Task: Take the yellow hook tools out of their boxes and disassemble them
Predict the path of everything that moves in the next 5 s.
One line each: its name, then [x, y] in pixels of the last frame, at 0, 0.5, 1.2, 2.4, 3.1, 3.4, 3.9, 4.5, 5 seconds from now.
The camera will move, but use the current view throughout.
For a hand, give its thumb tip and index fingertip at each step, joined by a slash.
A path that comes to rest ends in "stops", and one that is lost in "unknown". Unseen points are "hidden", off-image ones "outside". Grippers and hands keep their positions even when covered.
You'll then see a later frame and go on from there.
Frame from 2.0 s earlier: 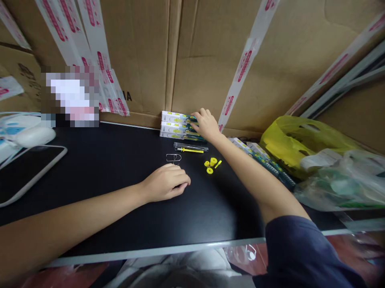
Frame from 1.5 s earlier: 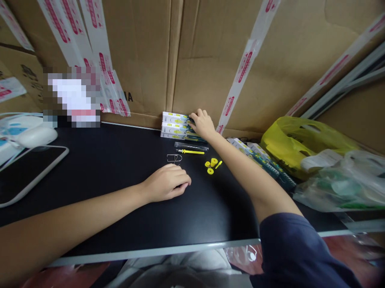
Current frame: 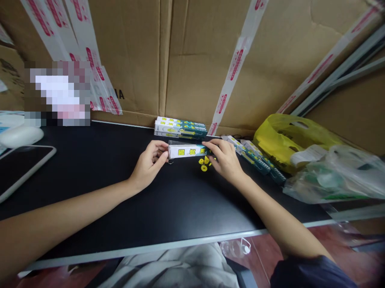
left hand: [168, 153]/[168, 147] [169, 156]/[167, 151] [164, 154]/[168, 153] [169, 150]/[163, 156] [173, 159]/[166, 160] [174, 159]/[169, 153] [175, 159]/[172, 145] [175, 166]/[173, 151] [175, 166]/[175, 162]

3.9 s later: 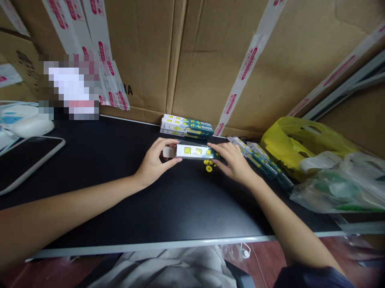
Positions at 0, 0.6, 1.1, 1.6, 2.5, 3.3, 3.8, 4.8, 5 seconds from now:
white and teal product box: [199, 151] [204, 151] [202, 153] [200, 154] [213, 146] [217, 142] [233, 138] [243, 153] [246, 156]
yellow and clear hook tool: hidden hidden hidden hidden [189, 147] [187, 143] [182, 139] [188, 147] [189, 147]
small yellow screw cap: hidden hidden hidden hidden hidden hidden [208, 139] [216, 152] [217, 152]
left hand: [180, 158]/[178, 144] [180, 165]/[180, 150] [180, 165]/[180, 160] [174, 165]/[173, 165] [169, 154]/[159, 156] [172, 144]/[170, 139] [167, 141]/[165, 136] [171, 144]/[170, 139] [171, 144]/[170, 140]
right hand: [213, 160]/[208, 143] [217, 157]/[211, 143] [216, 158]/[210, 146] [215, 159]/[208, 148] [223, 151]/[219, 141] [227, 149]/[223, 138] [240, 145]/[239, 136] [230, 144]/[228, 146] [219, 152]/[214, 154]

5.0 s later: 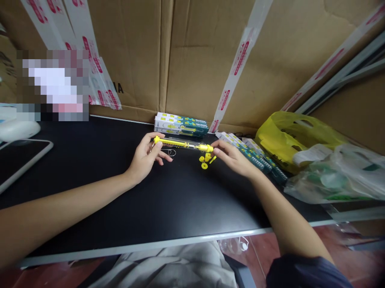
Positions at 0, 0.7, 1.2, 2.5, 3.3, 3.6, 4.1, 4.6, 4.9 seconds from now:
yellow and clear hook tool: [183, 145] [188, 162] [176, 165] [170, 167] stops
small yellow screw cap: [211, 149] [217, 152] [205, 160] [200, 166] [196, 169] stops
left hand: [165, 142]/[164, 138] [172, 164]/[178, 162] [181, 177]/[190, 163] [177, 169]/[177, 166] [172, 163]/[165, 170] stops
right hand: [214, 149]/[209, 151] [218, 145]/[216, 156] [205, 153]/[200, 163] [199, 163]/[201, 173] [196, 174]/[198, 169] [195, 171]/[199, 174] stops

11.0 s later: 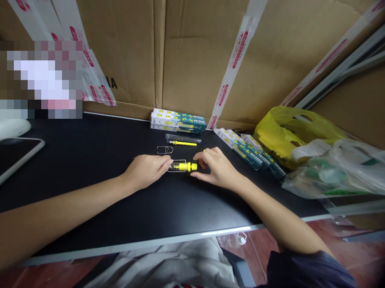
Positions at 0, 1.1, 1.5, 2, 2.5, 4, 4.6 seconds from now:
small yellow screw cap: [194, 166] [195, 166] [195, 166] [195, 166] [196, 166] [214, 145] [214, 162]
right hand: [192, 175]/[194, 161] [193, 169]/[196, 168] [197, 166]/[196, 167] [194, 168]/[195, 166] [192, 176]/[194, 162] [212, 149]/[212, 144] [215, 163]/[214, 161]

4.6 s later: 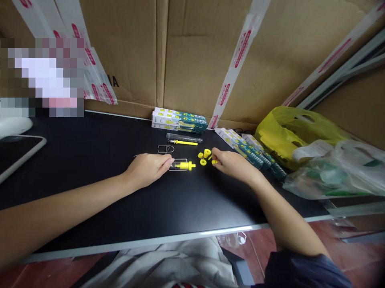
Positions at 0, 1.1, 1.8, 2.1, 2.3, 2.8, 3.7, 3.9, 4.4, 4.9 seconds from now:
left hand: [171, 160]/[163, 168] [172, 161]/[164, 168] [171, 161]/[172, 164] [176, 164]/[174, 162] [176, 163]/[173, 160] [175, 161]/[173, 158] [177, 169]/[177, 161] [177, 170]/[176, 163] [176, 170]/[176, 163] [178, 174]/[178, 168]
right hand: [216, 163]/[215, 161] [192, 169]/[193, 162] [191, 170]/[191, 163] [192, 168]/[199, 164] [195, 163]/[198, 167] [191, 164]/[192, 163] [188, 176]/[188, 175] [187, 177]/[188, 176] [187, 179]/[187, 177] [192, 175]/[186, 167]

